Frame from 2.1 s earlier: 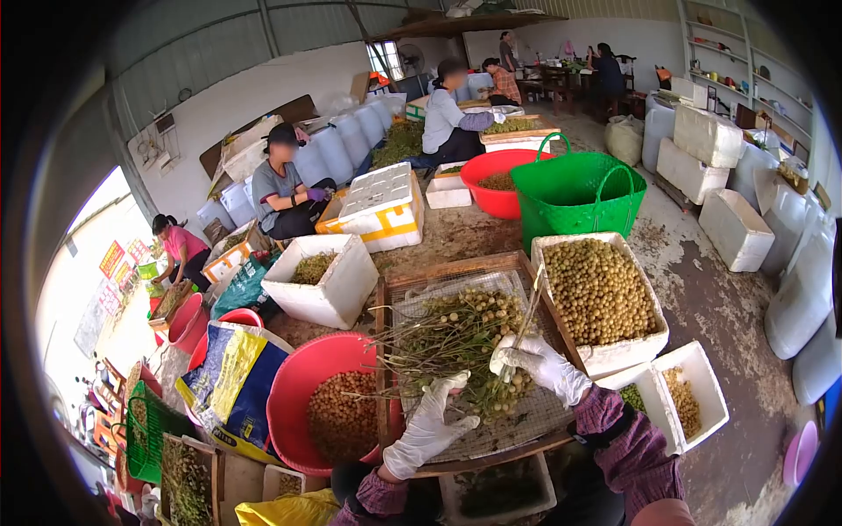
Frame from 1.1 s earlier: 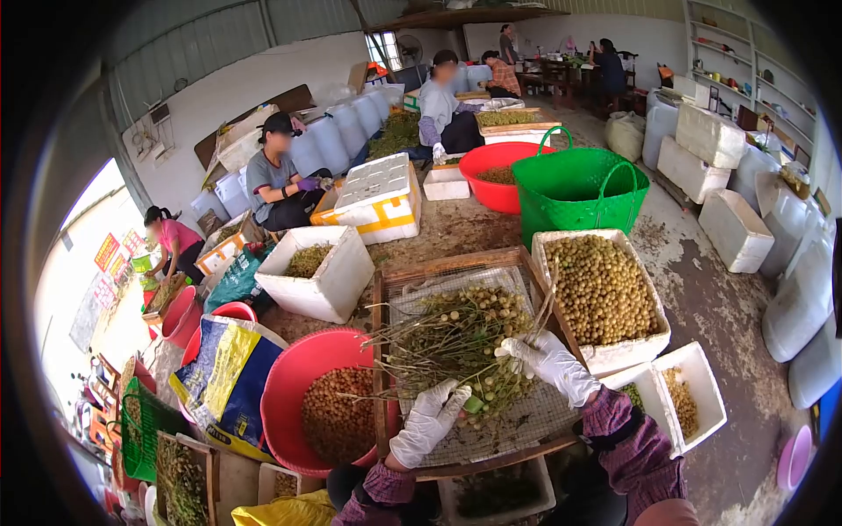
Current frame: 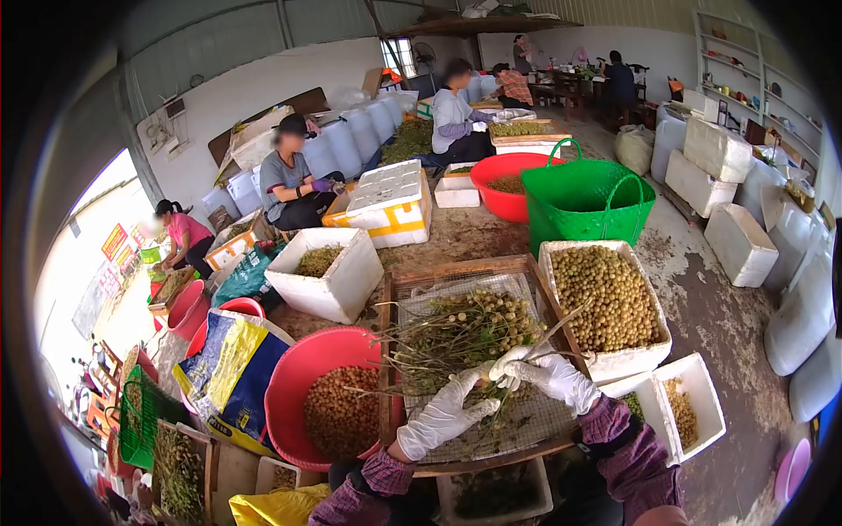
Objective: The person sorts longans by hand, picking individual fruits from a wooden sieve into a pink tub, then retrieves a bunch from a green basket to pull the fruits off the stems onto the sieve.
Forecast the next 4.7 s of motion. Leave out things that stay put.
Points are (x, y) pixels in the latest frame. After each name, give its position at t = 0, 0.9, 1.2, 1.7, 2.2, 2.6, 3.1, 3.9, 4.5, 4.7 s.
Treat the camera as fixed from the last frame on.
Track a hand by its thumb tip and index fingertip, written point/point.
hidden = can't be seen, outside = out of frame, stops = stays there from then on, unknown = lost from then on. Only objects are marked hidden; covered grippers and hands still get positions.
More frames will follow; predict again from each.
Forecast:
bunch of longan stems: (518, 362) (513, 367) (522, 361) (531, 359) (543, 350) (560, 336) (530, 346) (526, 352) (533, 351) (539, 343)
left hand: (492, 403)/(492, 370) (498, 401)/(495, 375) (494, 393)/(492, 383) (482, 407)/(474, 405) (506, 399)/(506, 369) (477, 412)/(478, 408) (503, 393)/(507, 370) (486, 396)/(493, 381) (474, 385)/(480, 380) (483, 395)/(487, 389)
right hand: (509, 366)/(497, 373) (499, 376)/(494, 380) (496, 374)/(492, 378) (515, 365)/(508, 371) (540, 336)/(536, 352) (574, 298)/(570, 313) (542, 319)/(536, 330) (510, 350)/(494, 352) (528, 335)/(522, 337) (535, 329)/(529, 331)

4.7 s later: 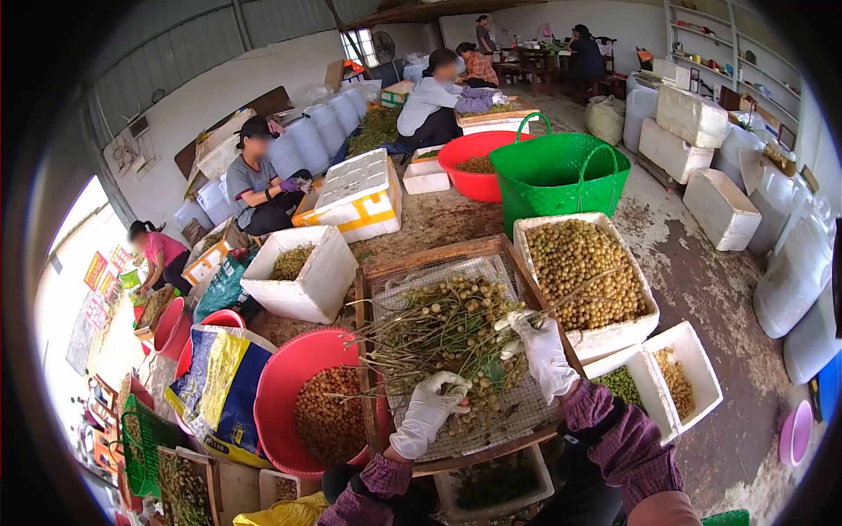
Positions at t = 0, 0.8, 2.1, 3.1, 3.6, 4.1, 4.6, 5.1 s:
bunch of longan stems: (518, 330) (509, 339) (507, 330) (501, 330) (499, 332) (514, 320) (506, 328) (513, 322)
left hand: (465, 390)/(468, 382) (464, 391)/(465, 379) (451, 398)/(457, 388) (414, 403)/(409, 392) (458, 392)/(456, 386) (454, 407)/(452, 392) (474, 409)/(482, 399) (438, 395)/(452, 394)
right hand: (512, 316)/(506, 318) (499, 327)/(496, 328) (504, 315)/(497, 318) (504, 309)/(499, 309) (494, 317)/(491, 317) (517, 300)/(511, 299) (510, 307)/(506, 307) (518, 292)/(511, 298)

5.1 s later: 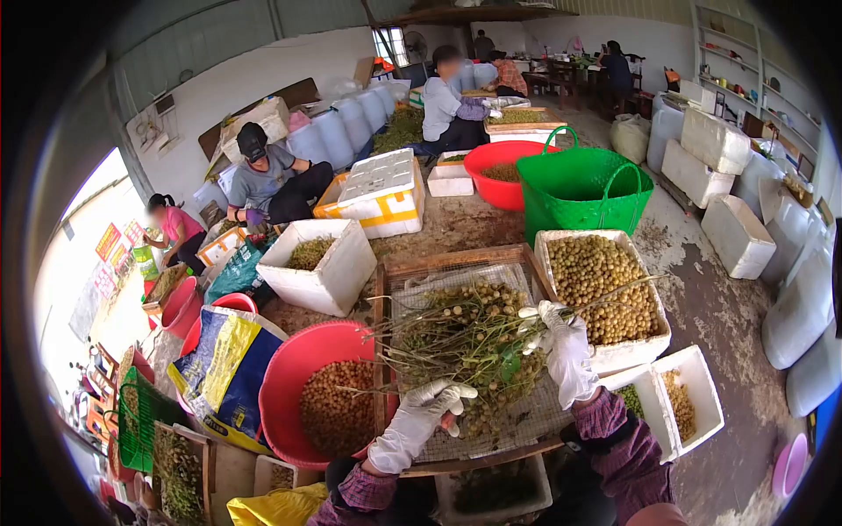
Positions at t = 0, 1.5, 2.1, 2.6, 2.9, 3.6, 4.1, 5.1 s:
bunch of longan stems: (537, 330) (462, 321) (495, 306) (518, 283) (525, 283) (550, 289) (562, 292) (463, 311)
left hand: (458, 395)/(470, 396) (450, 354)/(450, 329) (457, 372)/(450, 334) (467, 394)/(463, 376) (463, 414)/(449, 351) (463, 398)/(474, 405) (436, 395)/(446, 386) (466, 378)/(475, 349)
right hand: (544, 301)/(536, 306) (452, 335)/(454, 314) (474, 322)/(489, 328) (490, 286)/(491, 290) (494, 296)/(498, 298) (530, 276)/(533, 293) (540, 297)/(541, 296) (441, 309)/(443, 327)

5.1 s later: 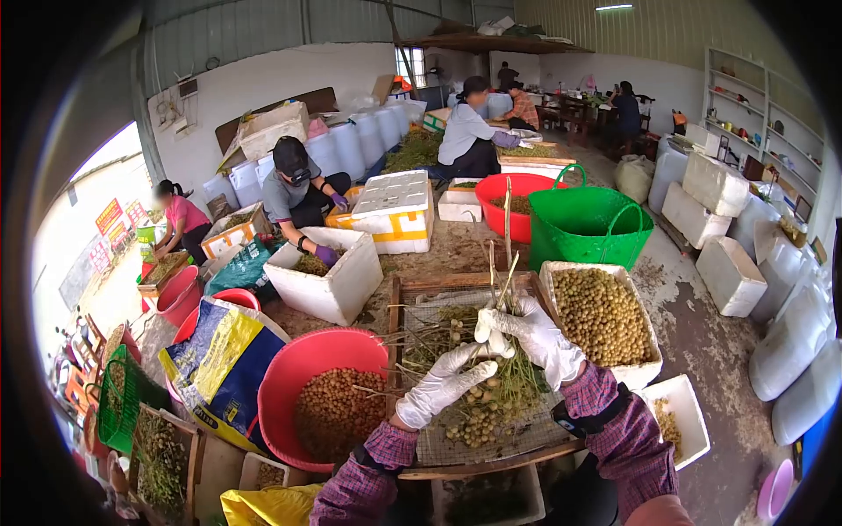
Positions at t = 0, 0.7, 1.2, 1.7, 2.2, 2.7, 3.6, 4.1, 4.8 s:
bunch of longan stems: (501, 316) (562, 334) (571, 317) (577, 326) (568, 320) (512, 343) (495, 340) (554, 325) (575, 328)
left hand: (493, 376)/(501, 352) (489, 401)/(473, 385) (501, 398)/(509, 397) (481, 403)/(483, 405) (473, 405)/(466, 414) (459, 365)/(444, 366) (480, 375)/(481, 369) (501, 400)/(507, 402) (509, 396)/(512, 368)
right hand: (484, 312)/(481, 329) (548, 331)/(543, 347) (568, 312)/(561, 323) (572, 309)/(563, 328) (581, 297)/(575, 321) (489, 350)/(491, 346) (469, 366)/(465, 354) (534, 314)/(529, 327) (561, 318)/(555, 329)

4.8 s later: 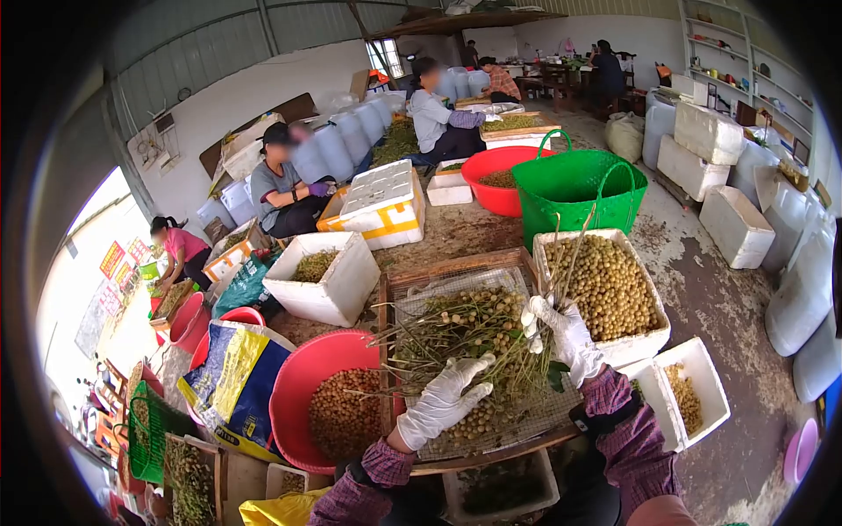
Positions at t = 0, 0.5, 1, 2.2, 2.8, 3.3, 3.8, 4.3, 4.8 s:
bunch of longan stems: (553, 310) (550, 304) (543, 308) (506, 280) (519, 316) (532, 308) (542, 305) (514, 314) (542, 307)
left hand: (489, 389)/(489, 360) (504, 396)/(502, 360) (466, 392)/(472, 402) (492, 370)/(496, 355) (488, 378)/(485, 351) (483, 378)/(490, 370) (465, 394)/(474, 392) (492, 375)/(493, 359) (470, 396)/(475, 394)
right hand: (534, 301)/(530, 313) (546, 283)/(538, 296) (557, 269)/(550, 283) (482, 278)/(474, 285) (499, 321)/(496, 329) (509, 315)/(516, 316) (526, 300)/(518, 309) (492, 315)/(484, 319) (526, 303)/(519, 308)

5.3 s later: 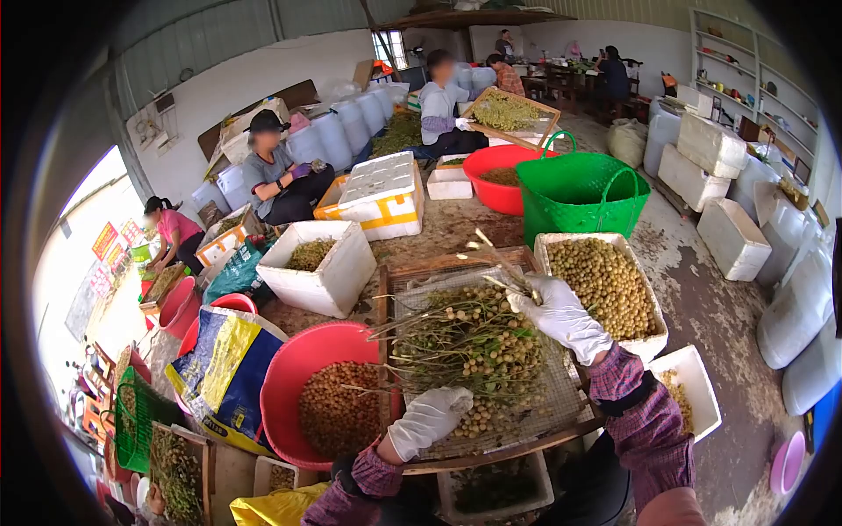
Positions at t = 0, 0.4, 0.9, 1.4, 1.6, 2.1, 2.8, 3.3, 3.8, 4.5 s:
bunch of longan stems: (529, 292) (459, 316) (500, 304) (513, 317) (511, 326) (509, 332) (488, 361) (500, 338) (532, 323) (541, 301)
left hand: (470, 406)/(470, 388) (465, 402)/(457, 388) (479, 362)/(484, 343) (462, 374)/(460, 353) (450, 377)/(449, 370) (437, 342)/(451, 331) (436, 346)/(453, 344) (489, 386)/(502, 373) (483, 413)/(477, 403) (458, 397)/(454, 380)
right hand: (512, 298)/(513, 288) (451, 321)/(458, 307) (474, 318)/(479, 320) (493, 327)/(493, 327) (493, 340)/(489, 338) (487, 348)/(484, 348) (471, 389)/(482, 374) (476, 346)/(477, 344) (512, 327)/(510, 329) (521, 315)/(525, 316)

